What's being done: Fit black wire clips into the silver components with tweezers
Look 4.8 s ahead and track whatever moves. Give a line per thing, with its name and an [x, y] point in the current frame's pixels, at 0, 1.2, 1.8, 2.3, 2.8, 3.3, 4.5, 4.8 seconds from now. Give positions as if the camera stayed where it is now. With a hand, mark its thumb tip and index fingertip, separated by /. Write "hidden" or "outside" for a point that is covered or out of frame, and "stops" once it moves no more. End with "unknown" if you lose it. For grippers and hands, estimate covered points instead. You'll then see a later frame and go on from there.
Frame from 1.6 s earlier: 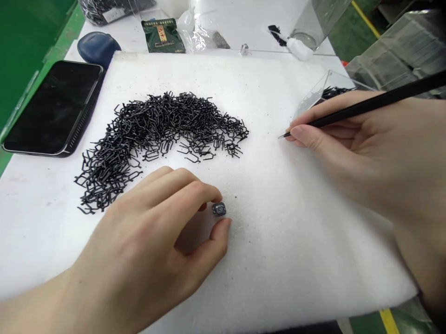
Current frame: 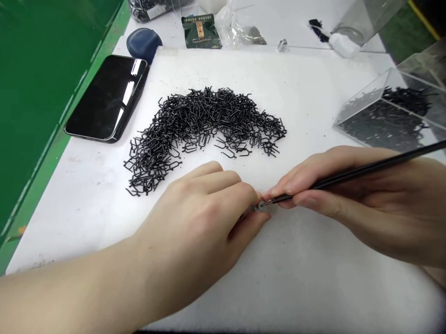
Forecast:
black tweezers: [359, 173] [357, 172] [358, 174] [405, 186] [341, 206] stops
small silver component: [261, 205] [260, 206] [261, 206] [259, 205] [256, 202] [262, 207] [280, 178] [280, 172]
black wire clip: hidden hidden hidden hidden hidden [276, 135] [330, 166] [326, 156]
left hand: [257, 203]/[242, 219] [255, 204]/[245, 218] [258, 202]/[247, 216] [254, 203]/[252, 208] [250, 202]/[255, 197] [252, 207]/[260, 211] [309, 204]/[300, 170] [307, 193]/[300, 152]
right hand: [279, 199]/[283, 201] [279, 202]/[286, 202] [279, 202]/[283, 202] [328, 158]/[315, 165] [299, 159]/[282, 162] [287, 137]/[274, 141] unknown

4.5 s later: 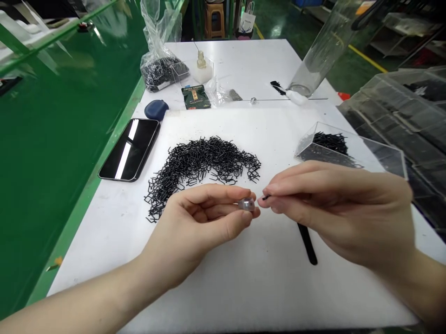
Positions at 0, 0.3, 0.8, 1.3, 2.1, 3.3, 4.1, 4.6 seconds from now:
small silver component: [247, 204] [246, 200] [248, 202] [250, 203] [251, 209] [251, 208] [251, 215] hidden
black wire clip: [266, 197] [267, 191] [265, 200] [266, 203] [263, 209] [265, 206] [282, 178] [273, 184]
left hand: [265, 218]/[255, 199] [264, 212]/[253, 190] [273, 217]/[254, 196] [271, 224]/[252, 193] [282, 223]/[256, 205] [285, 228]/[255, 202] [263, 220]/[273, 217] [254, 234]/[261, 246]
right hand: [263, 199]/[266, 199] [273, 194]/[271, 208] [269, 200]/[276, 197] [262, 210]/[300, 188] [267, 207]/[287, 205] [258, 211]/[290, 205] [273, 184]/[310, 167] [267, 188]/[298, 166]

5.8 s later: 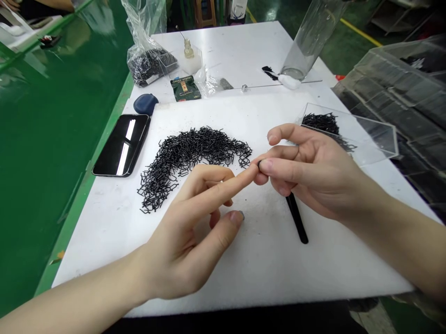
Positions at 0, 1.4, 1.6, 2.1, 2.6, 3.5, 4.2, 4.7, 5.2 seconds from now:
black tweezers: [293, 203] [293, 203] [293, 203] [293, 203] [293, 203] [291, 112] [266, 137] [271, 140] [277, 136]
black wire clip: [260, 165] [255, 164] [256, 162] [275, 137] hidden hidden hidden hidden hidden
left hand: [232, 210]/[292, 166] [229, 208]/[263, 168] [223, 204]/[269, 167] [218, 197]/[245, 159] [229, 217]/[253, 211] [233, 211]/[240, 213] [237, 212]/[237, 222] [235, 207]/[240, 214] [238, 209]/[238, 218]
right hand: [251, 166]/[270, 147] [254, 160]/[274, 145] [245, 172]/[279, 148] [265, 144]/[293, 128] [331, 102]/[335, 99] [273, 121]/[267, 127] [245, 163]/[243, 157] [251, 162]/[246, 159] [256, 160]/[250, 157]

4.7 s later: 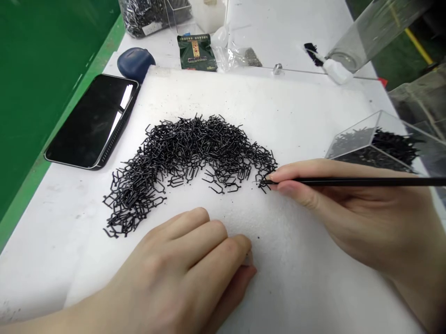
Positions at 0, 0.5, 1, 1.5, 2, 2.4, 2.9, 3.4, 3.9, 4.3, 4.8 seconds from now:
black tweezers: [359, 182] [370, 178] [365, 178] [362, 179] [366, 178] [362, 179] [371, 180] [355, 207] [339, 235] [334, 233] [334, 231]
small silver component: [247, 259] [247, 259] [247, 258] [247, 259] [247, 258] [247, 259] [246, 260] [245, 252] [245, 251] stops
left hand: [245, 252]/[248, 258] [249, 257]/[246, 264] [248, 252]/[253, 253] [248, 256]/[251, 256] [246, 251]/[250, 259] [247, 258]/[252, 262] [244, 252]/[242, 267] [248, 252]/[237, 260] [246, 248]/[233, 253] [249, 250]/[236, 247] [246, 246]/[235, 245]

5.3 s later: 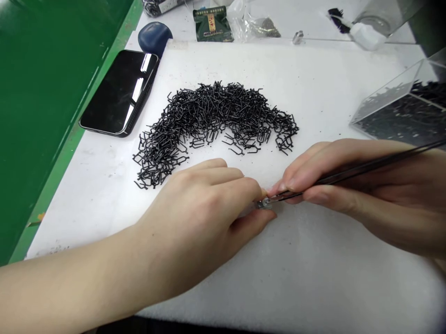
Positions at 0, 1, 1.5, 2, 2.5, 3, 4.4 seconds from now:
black tweezers: [362, 167] [365, 172] [366, 173] [362, 174] [395, 124] [404, 113] [383, 160]
left hand: [265, 199]/[254, 201] [257, 201]/[253, 208] [256, 203]/[252, 207] [261, 205]/[252, 206] [260, 204]/[251, 207] [255, 204]/[265, 205] [266, 199]/[255, 203]
right hand: [290, 198]/[287, 198] [292, 208]/[288, 198] [289, 208]/[289, 200] [294, 203]/[293, 205] [307, 134]/[314, 133] [291, 136]/[293, 131] [302, 186]/[302, 189]

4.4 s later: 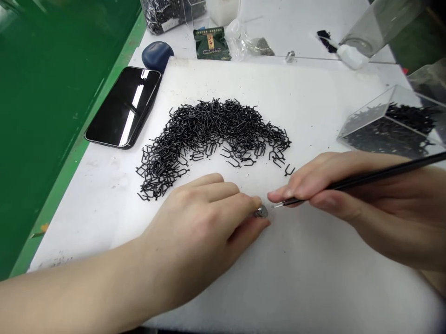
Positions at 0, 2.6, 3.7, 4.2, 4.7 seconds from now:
black tweezers: [362, 179] hidden [190, 163] [280, 168] [380, 173]
left hand: [262, 209]/[253, 212] [276, 255]/[262, 255] [273, 252]/[270, 268] [278, 252]/[290, 265] [256, 210]/[249, 222]

